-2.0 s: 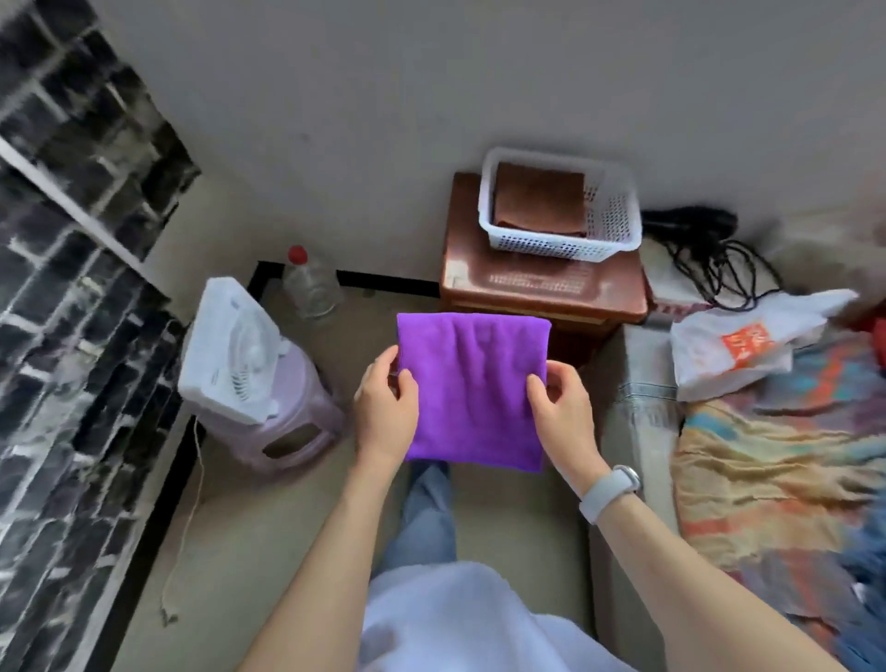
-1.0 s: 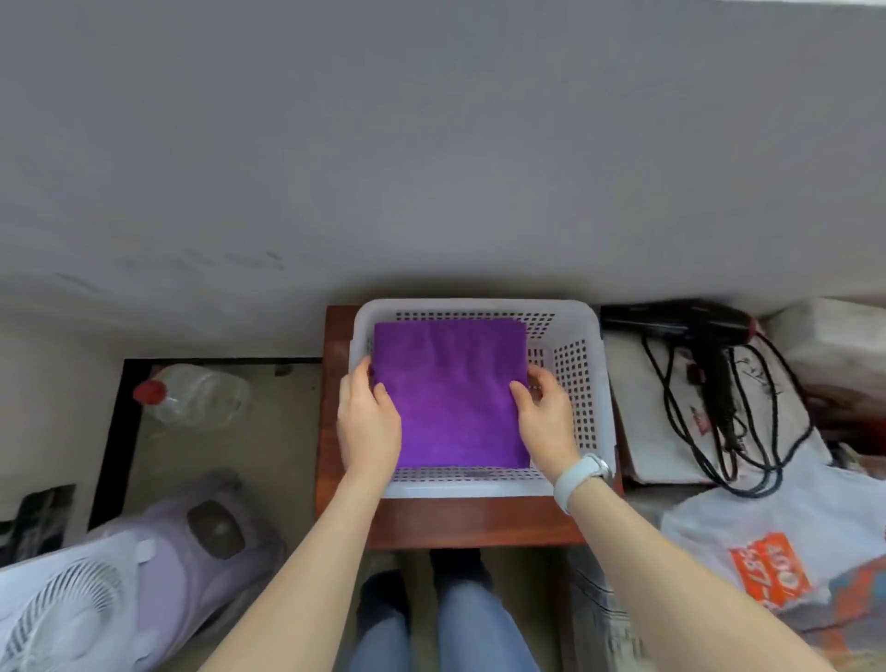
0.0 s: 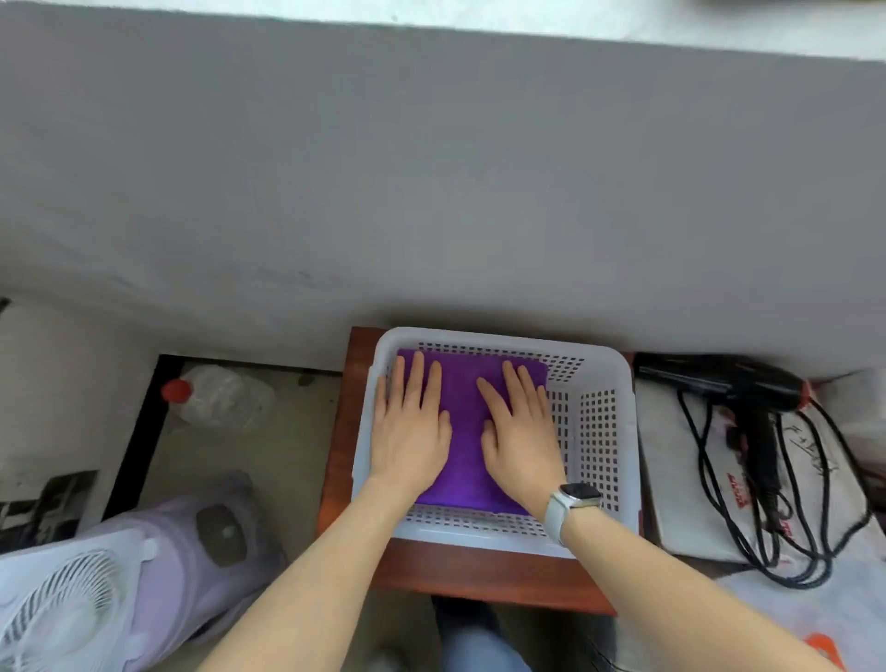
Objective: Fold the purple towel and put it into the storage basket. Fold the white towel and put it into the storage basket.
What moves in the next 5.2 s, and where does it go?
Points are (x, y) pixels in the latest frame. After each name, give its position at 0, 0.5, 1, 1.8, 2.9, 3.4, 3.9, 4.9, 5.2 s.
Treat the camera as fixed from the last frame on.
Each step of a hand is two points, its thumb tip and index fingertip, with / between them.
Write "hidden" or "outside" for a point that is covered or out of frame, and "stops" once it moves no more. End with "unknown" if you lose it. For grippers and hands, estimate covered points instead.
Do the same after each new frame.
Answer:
left hand: (440, 407)/(430, 360) (127, 641)/(118, 581) unknown
right hand: (488, 420)/(482, 376) (274, 608)/(263, 557) unknown

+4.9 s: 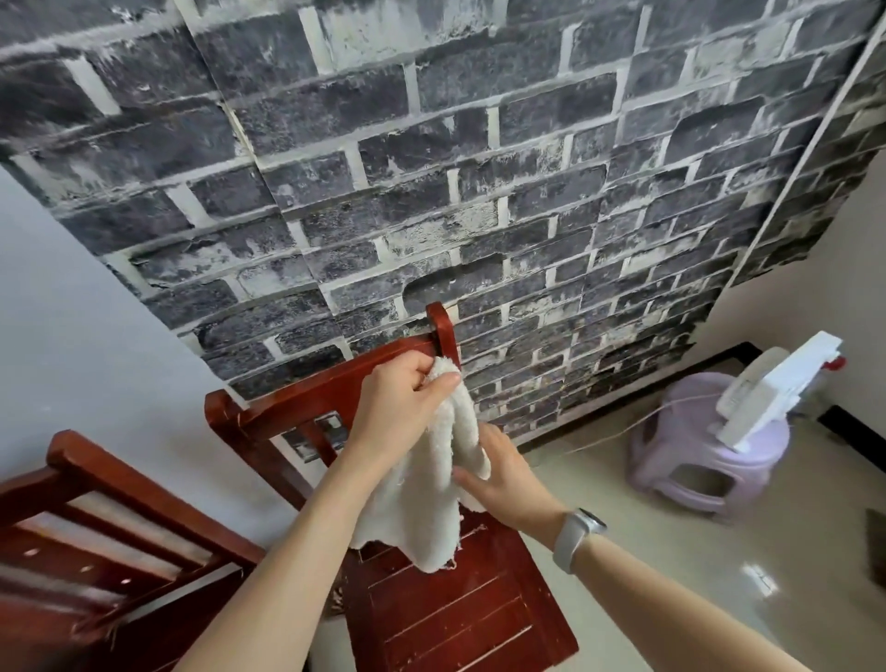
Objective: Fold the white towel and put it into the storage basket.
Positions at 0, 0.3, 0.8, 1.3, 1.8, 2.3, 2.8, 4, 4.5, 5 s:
white towel: (425, 471) (435, 467) (460, 456) (410, 462) (459, 440) (423, 435) (420, 433) (435, 405) (430, 413) (426, 474)
left hand: (458, 370)/(446, 383) (380, 388)/(382, 352) (440, 380)/(441, 393) (350, 373)/(363, 384) (406, 386)/(405, 385) (409, 367)/(412, 372) (284, 382)/(280, 352) (276, 371)/(269, 350) (274, 393)/(277, 374) (285, 450)/(290, 444)
right hand: (452, 466)/(458, 441) (476, 408)/(474, 406) (474, 453)/(499, 407) (437, 420)/(438, 438) (438, 350)/(435, 349) (434, 427)/(457, 438) (533, 317)/(539, 347) (548, 299)/(554, 306) (545, 314)/(561, 309) (534, 385)/(527, 380)

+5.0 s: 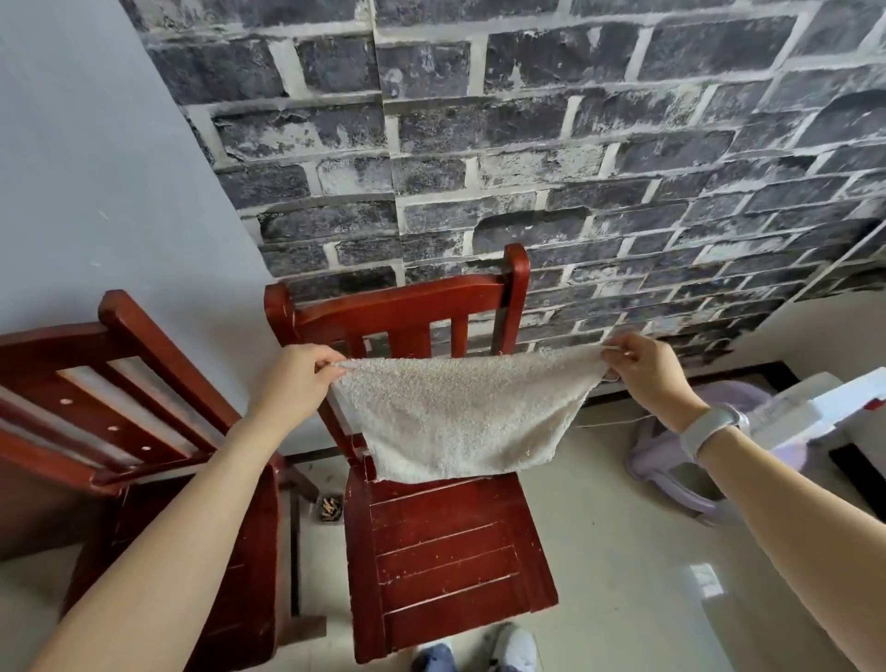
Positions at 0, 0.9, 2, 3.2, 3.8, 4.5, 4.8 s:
white towel: (464, 416) (438, 520) (440, 541) (440, 547) (442, 543) (448, 449) (451, 432)
left hand: (342, 359)/(345, 355) (351, 603)/(358, 599) (394, 472)/(391, 462) (377, 486)/(379, 485) (371, 493)/(374, 489) (342, 439)/(348, 429) (345, 412)/(348, 415)
right hand: (606, 352)/(598, 346) (541, 594)/(536, 590) (494, 467)/(498, 462) (494, 476)/(495, 474) (518, 479)/(516, 477) (556, 422)/(553, 420) (567, 403)/(565, 404)

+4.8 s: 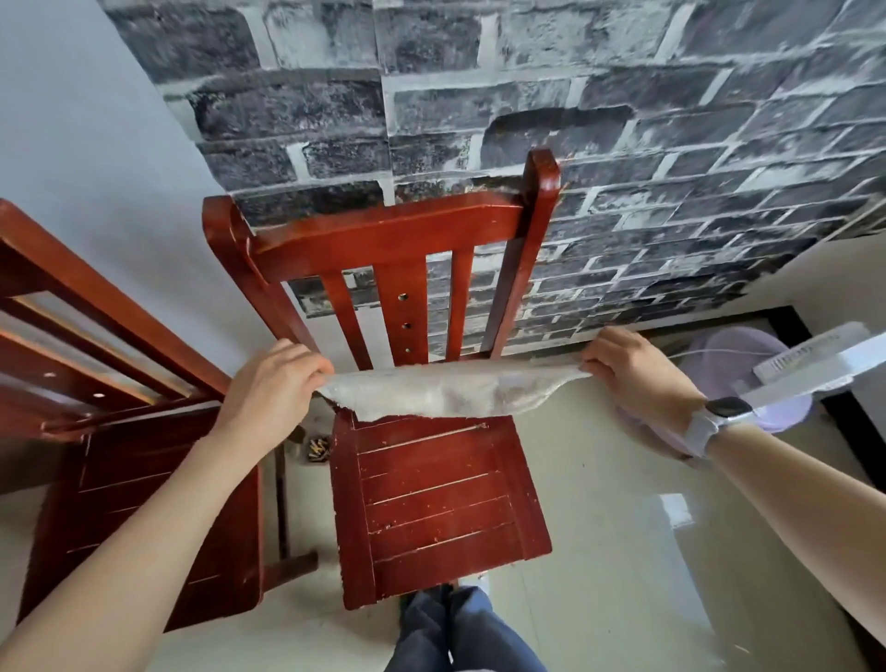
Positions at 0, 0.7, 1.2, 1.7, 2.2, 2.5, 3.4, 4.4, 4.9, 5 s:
white towel: (450, 391) (439, 356) (431, 438) (438, 493) (437, 475) (436, 474) (436, 464) stops
left hand: (321, 366)/(325, 368) (302, 329)/(313, 326) (332, 489)/(339, 487) (354, 573)/(362, 568) (355, 447)/(366, 441) (355, 436)/(365, 434) (357, 423)/(363, 419) (432, 477)/(429, 445) (430, 487)/(427, 456) (424, 478)/(423, 457)
right hand: (590, 358)/(588, 359) (570, 311)/(573, 307) (545, 451)/(547, 451) (535, 545)/(532, 548) (512, 437)/(511, 437) (506, 428)/(504, 428) (505, 421)/(504, 421) (509, 453)/(509, 447) (505, 462)/(507, 470) (496, 454)/(501, 454)

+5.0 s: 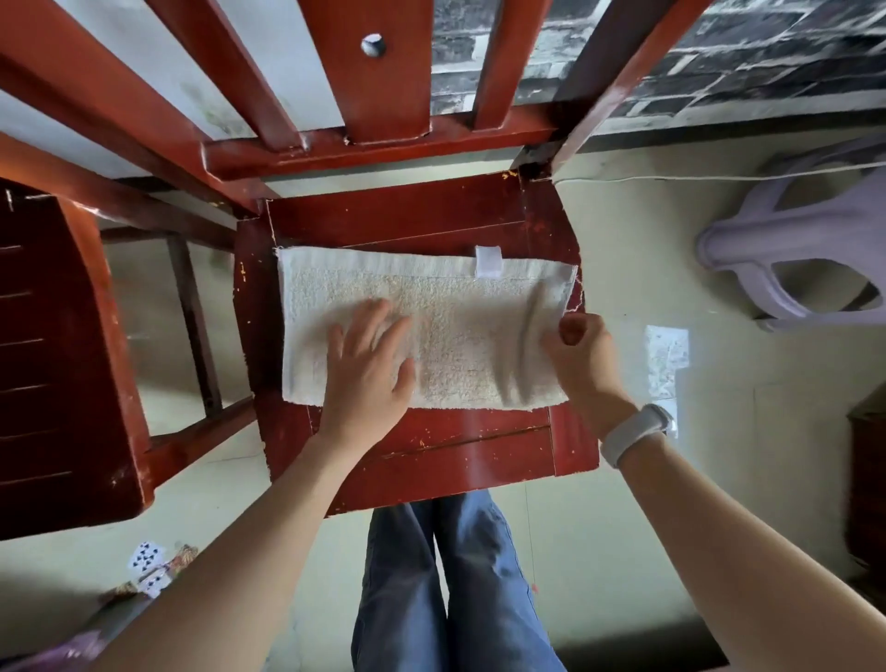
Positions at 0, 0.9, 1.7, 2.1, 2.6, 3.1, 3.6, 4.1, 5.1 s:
white towel: (424, 328) (359, 328) (336, 336) (348, 327) (359, 326) (395, 324) (419, 353) outside outside
left hand: (409, 355)/(409, 318) (316, 379)/(305, 359) (281, 379)/(269, 371) (346, 365)/(314, 321) (331, 311)/(324, 263) (334, 315)/(303, 292) (349, 317)/(333, 296) outside outside
right hand: (542, 324)/(550, 324) (322, 262)/(331, 237) (259, 251)/(270, 237) (349, 322)/(325, 284) (397, 340)/(428, 329) (463, 300)/(474, 310) (490, 338)/(503, 334) outside outside

